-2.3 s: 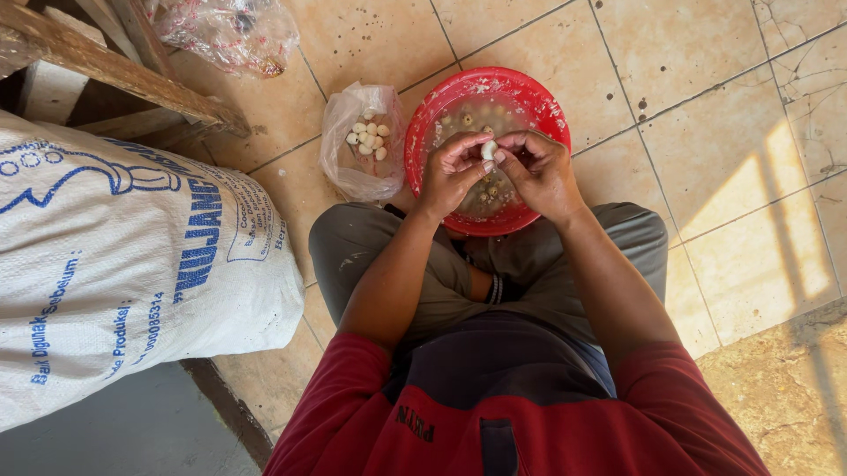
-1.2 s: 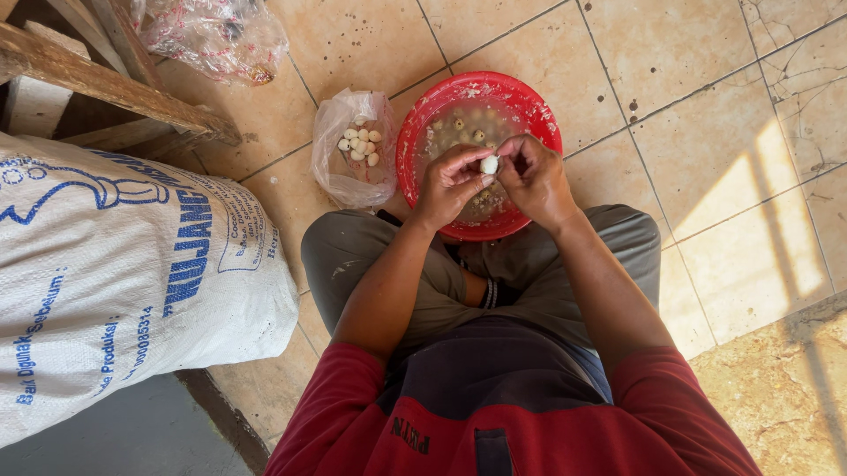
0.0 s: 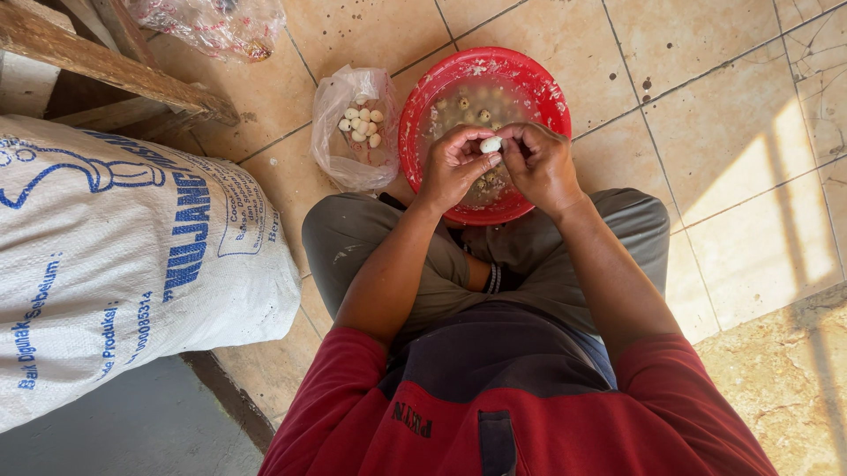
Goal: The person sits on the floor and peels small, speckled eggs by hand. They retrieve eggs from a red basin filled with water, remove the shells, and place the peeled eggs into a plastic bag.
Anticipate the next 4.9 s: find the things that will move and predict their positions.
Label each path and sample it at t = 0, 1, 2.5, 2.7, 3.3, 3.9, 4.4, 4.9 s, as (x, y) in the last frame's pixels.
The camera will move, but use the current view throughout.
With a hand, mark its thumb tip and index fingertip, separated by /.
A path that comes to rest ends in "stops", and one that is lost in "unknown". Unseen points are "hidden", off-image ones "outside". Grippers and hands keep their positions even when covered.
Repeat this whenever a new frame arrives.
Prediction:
left hand: (496, 158)/(493, 137) (479, 136)/(484, 120) (499, 158)/(499, 131) (499, 158)/(499, 133) (490, 153)/(497, 128) (483, 141)/(486, 128) (485, 143)/(494, 127) (500, 165)/(499, 136)
right hand: (506, 141)/(502, 136) (494, 144)/(493, 132) (504, 147)/(502, 139) (509, 144)/(506, 137) (513, 140)/(515, 132) (493, 154)/(496, 139) (508, 140)/(505, 132) (505, 156)/(498, 144)

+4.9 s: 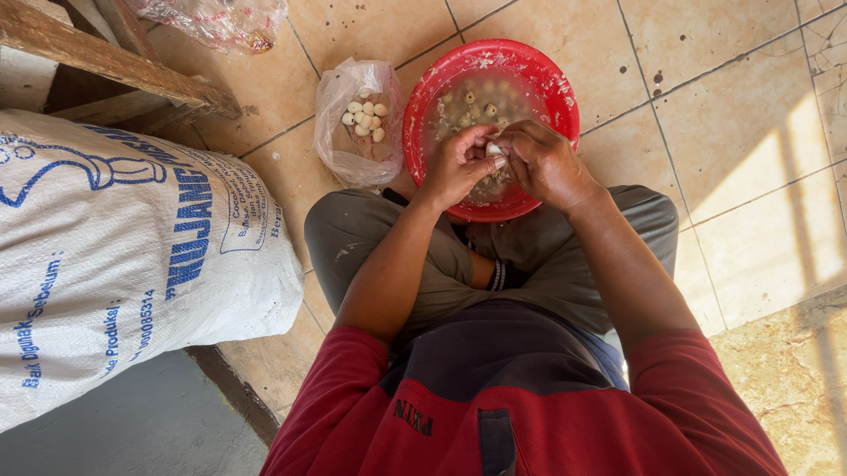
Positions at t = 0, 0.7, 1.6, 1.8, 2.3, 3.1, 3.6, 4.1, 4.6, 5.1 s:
small speckled quail egg: (494, 149) (469, 145) (360, 111) hidden hidden hidden hidden hidden hidden hidden
left hand: (501, 161)/(500, 132) (465, 150)/(477, 122) (373, 108)/(362, 100) (364, 103)/(363, 100) (459, 136)/(458, 124) (463, 129)/(462, 118) (466, 124)/(467, 114) (467, 122)/(467, 113) (493, 139)/(497, 121) (495, 143)/(496, 124)
right hand: (506, 153)/(498, 141) (515, 141)/(509, 134) (483, 146)/(479, 139) (470, 207)/(463, 196) (469, 210)/(462, 183) (464, 210)/(465, 199) (466, 222)/(458, 204) (458, 203)/(460, 193) (509, 136)/(503, 129) (510, 139)/(510, 130)

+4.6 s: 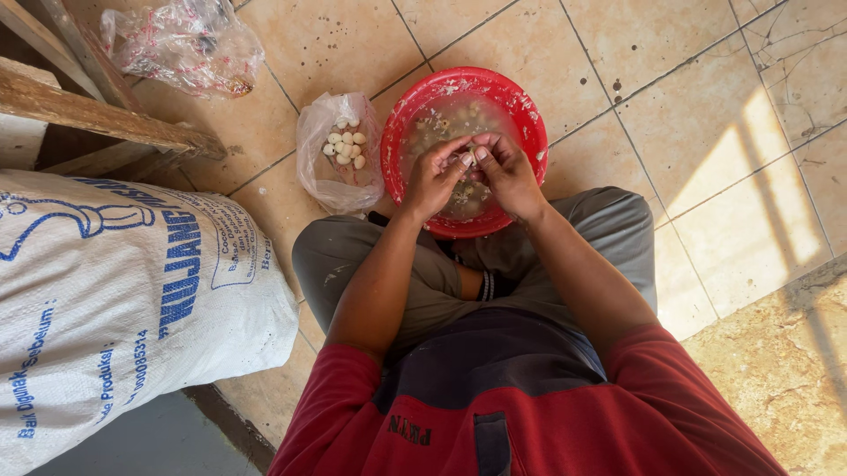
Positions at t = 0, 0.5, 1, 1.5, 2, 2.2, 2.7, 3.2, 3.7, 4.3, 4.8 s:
right hand: (481, 151)/(475, 145) (480, 153)/(479, 145) (483, 153)/(482, 143) (490, 144)/(490, 140) (479, 156)/(476, 148) (477, 156)/(480, 148) (499, 137)/(497, 134) (487, 147)/(481, 143) (481, 150)/(480, 143) (489, 145)/(491, 139) (485, 150)/(484, 142)

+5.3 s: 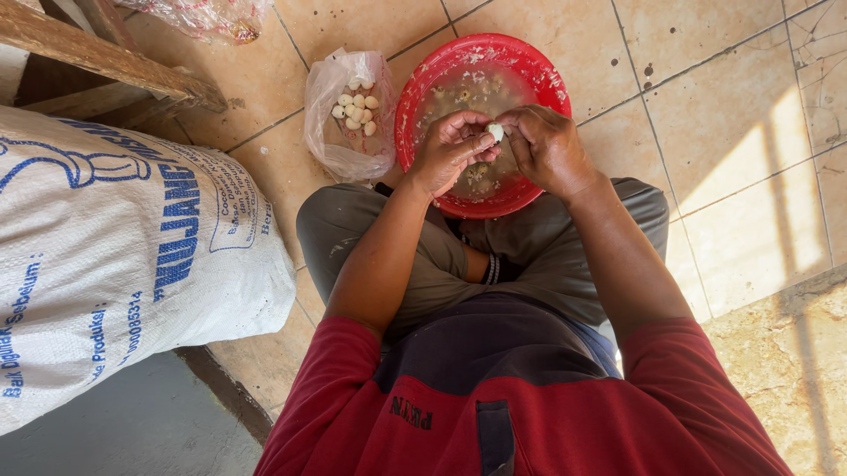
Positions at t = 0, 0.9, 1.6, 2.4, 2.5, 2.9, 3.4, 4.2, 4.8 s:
right hand: (508, 129)/(504, 121) (514, 127)/(514, 116) (532, 114)/(524, 108) (509, 127)/(509, 118) (507, 129)/(507, 117) (511, 123)/(514, 116) (507, 133)/(503, 125) (512, 137)/(505, 122) (508, 128)/(512, 124)

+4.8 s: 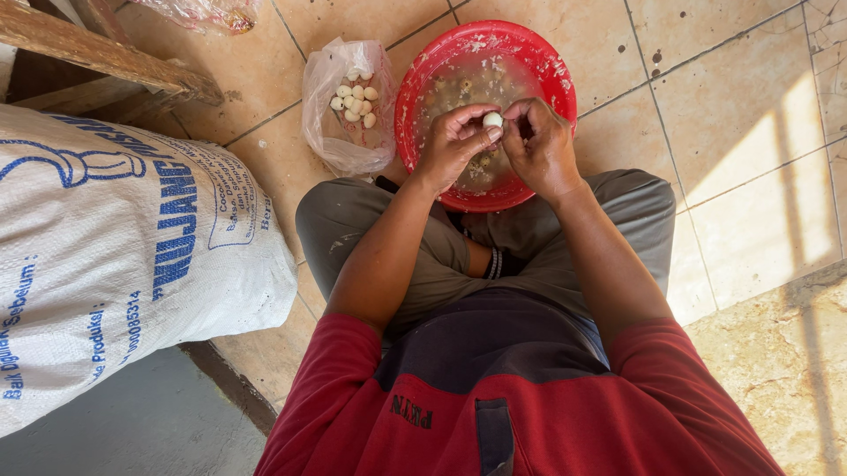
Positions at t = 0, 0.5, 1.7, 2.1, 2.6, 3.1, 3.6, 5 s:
small speckled quail egg: (492, 122) (496, 125) (494, 129) (489, 124) (493, 124) (488, 113) (492, 122) (479, 151)
left hand: (496, 131)/(500, 111) (498, 137)/(499, 113) (492, 126)/(500, 114) (487, 122)/(489, 116) (490, 123)/(490, 120) (479, 114)/(489, 101) (490, 129)/(490, 112) (478, 154)/(485, 143)
right hand: (509, 121)/(513, 118) (515, 122)/(510, 112) (526, 111)/(523, 108) (500, 130)/(502, 121) (502, 120)/(509, 114) (533, 113)/(525, 106) (508, 123)/(505, 114) (510, 133)/(505, 131)

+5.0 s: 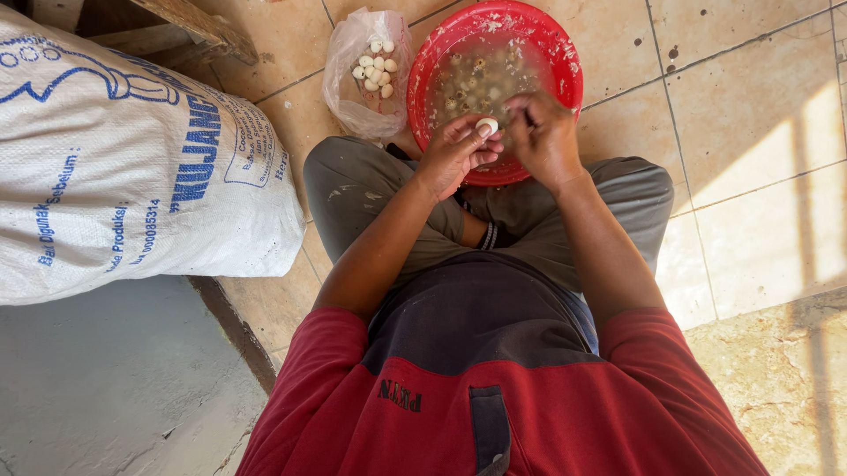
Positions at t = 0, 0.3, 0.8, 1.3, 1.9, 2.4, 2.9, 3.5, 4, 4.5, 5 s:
small speckled quail egg: (487, 127) (412, 95) (380, 75) hidden hidden hidden hidden hidden hidden hidden hidden
left hand: (485, 129)/(494, 121) (420, 97)/(411, 81) (389, 69)/(382, 61) (476, 129)/(481, 121) (390, 60)/(397, 60) (363, 68)/(367, 68) (371, 63)/(369, 67) (472, 118)/(487, 104) (474, 115)/(472, 103) (465, 127)/(470, 120) (487, 146)/(493, 129)
right hand: (516, 110)/(512, 108) (524, 142)/(519, 132) (509, 111)/(502, 98) (512, 141)/(510, 122) (482, 166)/(476, 153) (479, 175)/(479, 162) (482, 144)/(480, 132) (484, 160)/(484, 144) (470, 175)/(471, 157) (468, 181)/(463, 166) (504, 139)/(502, 126)

